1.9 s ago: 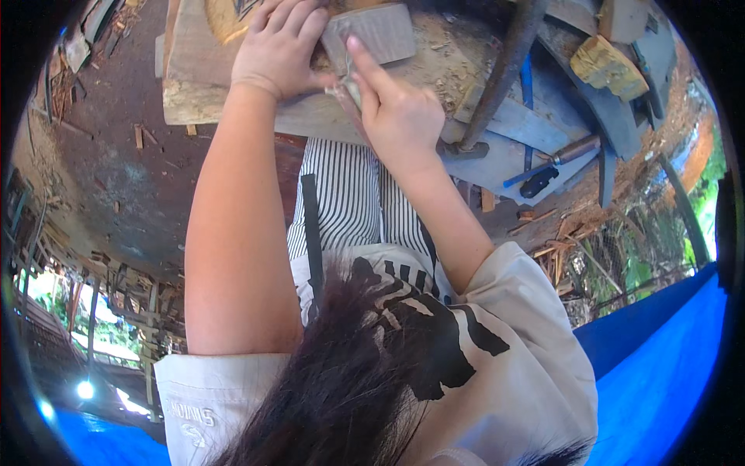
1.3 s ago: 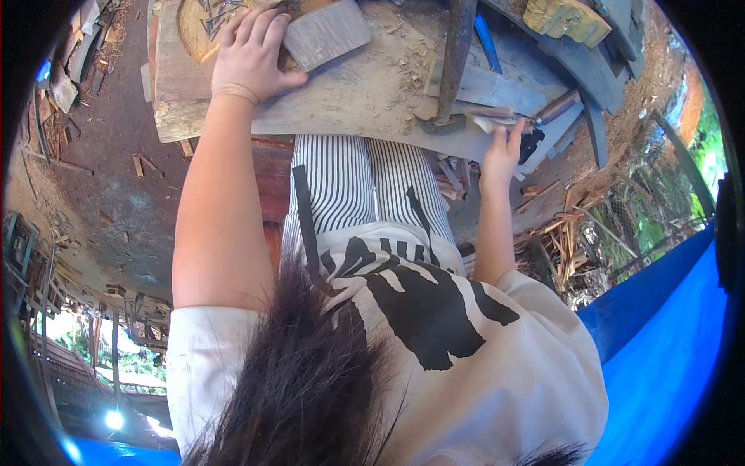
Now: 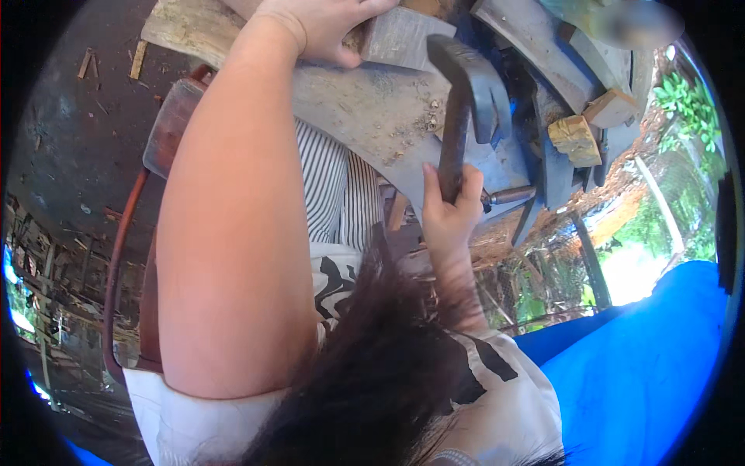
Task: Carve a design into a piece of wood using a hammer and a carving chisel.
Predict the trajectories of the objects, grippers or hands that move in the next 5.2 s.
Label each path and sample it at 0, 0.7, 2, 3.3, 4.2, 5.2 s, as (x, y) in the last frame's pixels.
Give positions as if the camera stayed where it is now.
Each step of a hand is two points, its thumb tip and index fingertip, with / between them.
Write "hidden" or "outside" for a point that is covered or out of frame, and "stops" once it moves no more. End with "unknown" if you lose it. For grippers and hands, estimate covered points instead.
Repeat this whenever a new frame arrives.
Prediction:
claw hammer with wooden handle: (454, 132) (444, 113) (451, 134) (464, 142) (462, 145) hidden
small rectangular wooden block: (407, 40) (414, 43) (404, 41) (425, 83) stops
left hand: (351, 58)/outside (361, 60)/(402, 1) (352, 53)/outside (390, 46)/(365, 29) outside (403, 62)/(394, 24)
right hand: (431, 170)/(451, 166) (425, 139)/(429, 141) (431, 138)/(441, 142) (440, 138)/(429, 142) (438, 139)/(430, 144) unknown

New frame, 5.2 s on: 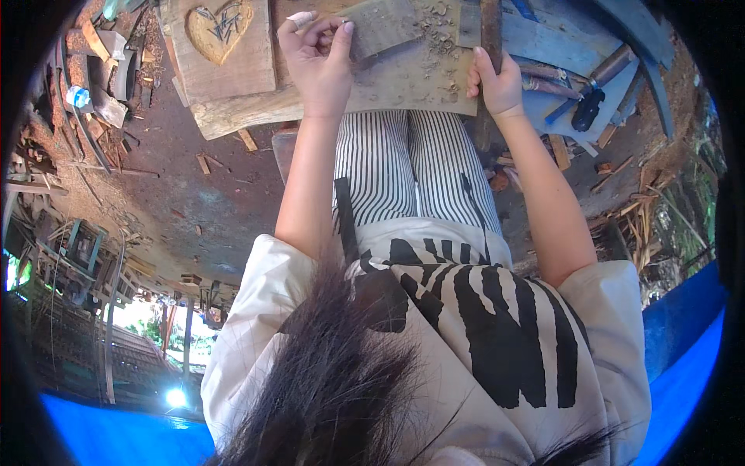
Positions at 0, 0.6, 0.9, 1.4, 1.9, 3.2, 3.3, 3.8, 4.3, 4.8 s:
claw hammer with wooden handle: hidden (485, 37) (498, 73) (449, 74) (438, 71) (434, 64) (438, 64) (485, 73) (457, 72) (454, 67)
left hand: (350, 28)/(310, 17) (349, 29)/(317, 20) (355, 23)/(329, 15) (364, 26)/(319, 16) (369, 31)/(323, 17) (367, 53)/(331, 17) (368, 54)/(334, 18) (395, 37)/(330, 8) (365, 12)/outside (365, 10)/outside

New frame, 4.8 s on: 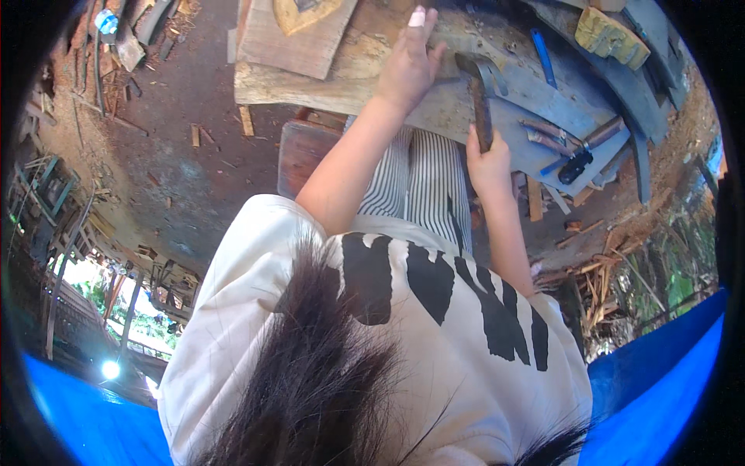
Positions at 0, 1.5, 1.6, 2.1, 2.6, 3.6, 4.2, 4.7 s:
claw hammer with wooden handle: (481, 107) (474, 102) (473, 104) (464, 103) (461, 104) (468, 105) (468, 102) (479, 109)
left hand: (431, 39)/(425, 8) (343, 21)/outside (388, 35)/outside (433, 39)/outside (429, 43)/(444, 2) (434, 45)/(417, 18) (428, 46)/(408, 14) (431, 44)/(404, 12)
right hand: (471, 129)/(476, 134) (467, 125)/(470, 122) (466, 125)/(469, 122) (455, 125)/(463, 116) (452, 124)/(459, 117) (462, 126)/(466, 123) stops

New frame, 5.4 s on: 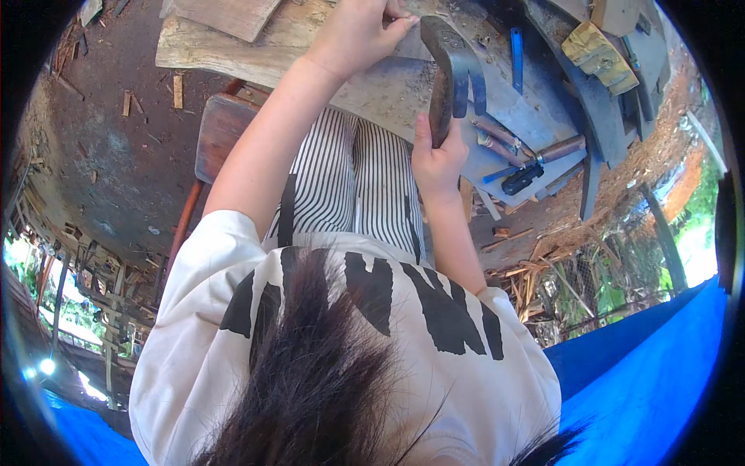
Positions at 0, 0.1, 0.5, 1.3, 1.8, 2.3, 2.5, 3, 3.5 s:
claw hammer with wooden handle: (442, 96) (443, 95) (431, 90) (447, 116) (442, 104) (445, 108) (450, 103) (449, 92) (440, 90)
small rectangular wooden block: (413, 41) (413, 41) (398, 38) (414, 42) stops
left hand: (408, 20)/outside (410, 17)/outside (401, 53)/outside (414, 53)/outside (412, 25)/outside stops

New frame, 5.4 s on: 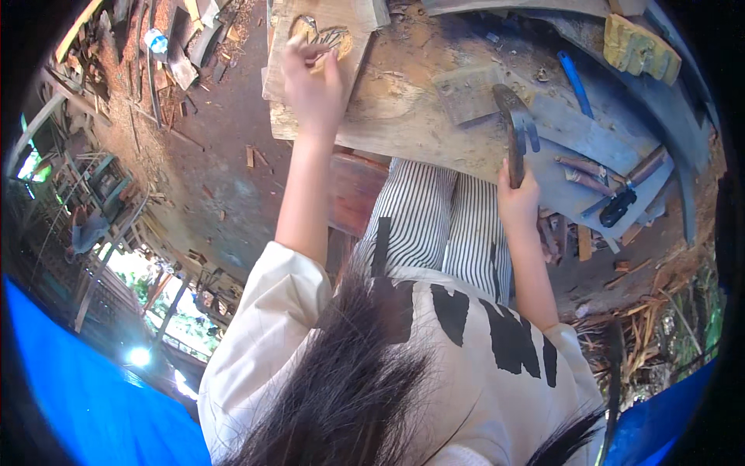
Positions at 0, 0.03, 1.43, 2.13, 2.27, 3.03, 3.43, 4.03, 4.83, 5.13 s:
claw hammer with wooden handle: (514, 146) (514, 146) (505, 142) (505, 140) (505, 141) (507, 145) (515, 145) (524, 141) (538, 142) (541, 132)
left hand: (337, 54)/(316, 39) (334, 45)/(314, 29) (329, 39)/(318, 19) (482, 99)/(440, 49) (478, 87)/(452, 43) (474, 80)/(453, 42) (473, 82)/(444, 54) (469, 82)/(426, 48) (480, 81)/(470, 63) (497, 103)/(455, 39)
right hand: (504, 163)/(509, 165) (502, 163)/(507, 165) (498, 160)/(506, 154) (493, 164)/(503, 152) (495, 163)/(504, 152) (495, 164)/(503, 153) (503, 167)/(509, 165) (510, 163)/(521, 161) (516, 164)/(526, 166) (518, 165)/(531, 170)

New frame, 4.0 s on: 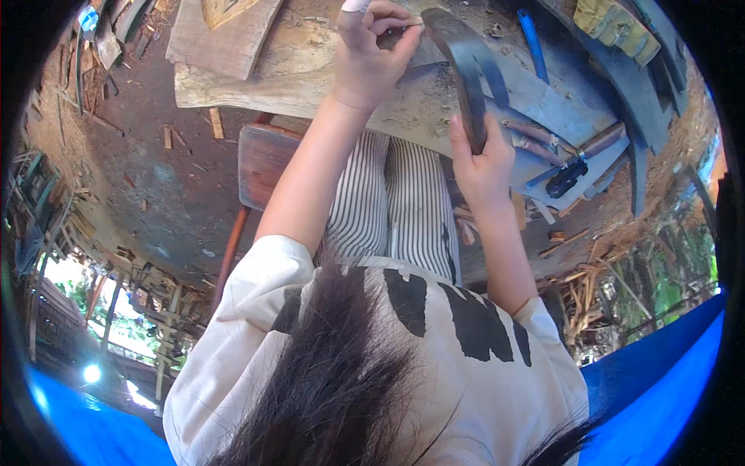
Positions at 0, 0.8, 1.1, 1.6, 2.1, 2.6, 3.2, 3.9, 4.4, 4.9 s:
claw hammer with wooden handle: (470, 99) (488, 101) (494, 88) (492, 98) (534, 120) (496, 108) (482, 98) (485, 96) (507, 103) (496, 111)
left hand: (408, 33)/outside (423, 30)/outside (441, 54)/outside (420, 62)/outside (426, 41)/outside (420, 26)/outside (428, 44)/outside (418, 67)/(372, 8) (427, 74)/(380, 5) (450, 51)/(427, 8)
right hand: (453, 122)/(465, 121) (459, 124)/(471, 127) (464, 124)/(479, 131) (478, 122)/(486, 121) (496, 140)/(504, 145) (467, 133)/(477, 129) (466, 129)/(477, 126) (467, 124)/(479, 122) (483, 128)/(496, 126) (471, 137)/(483, 140)

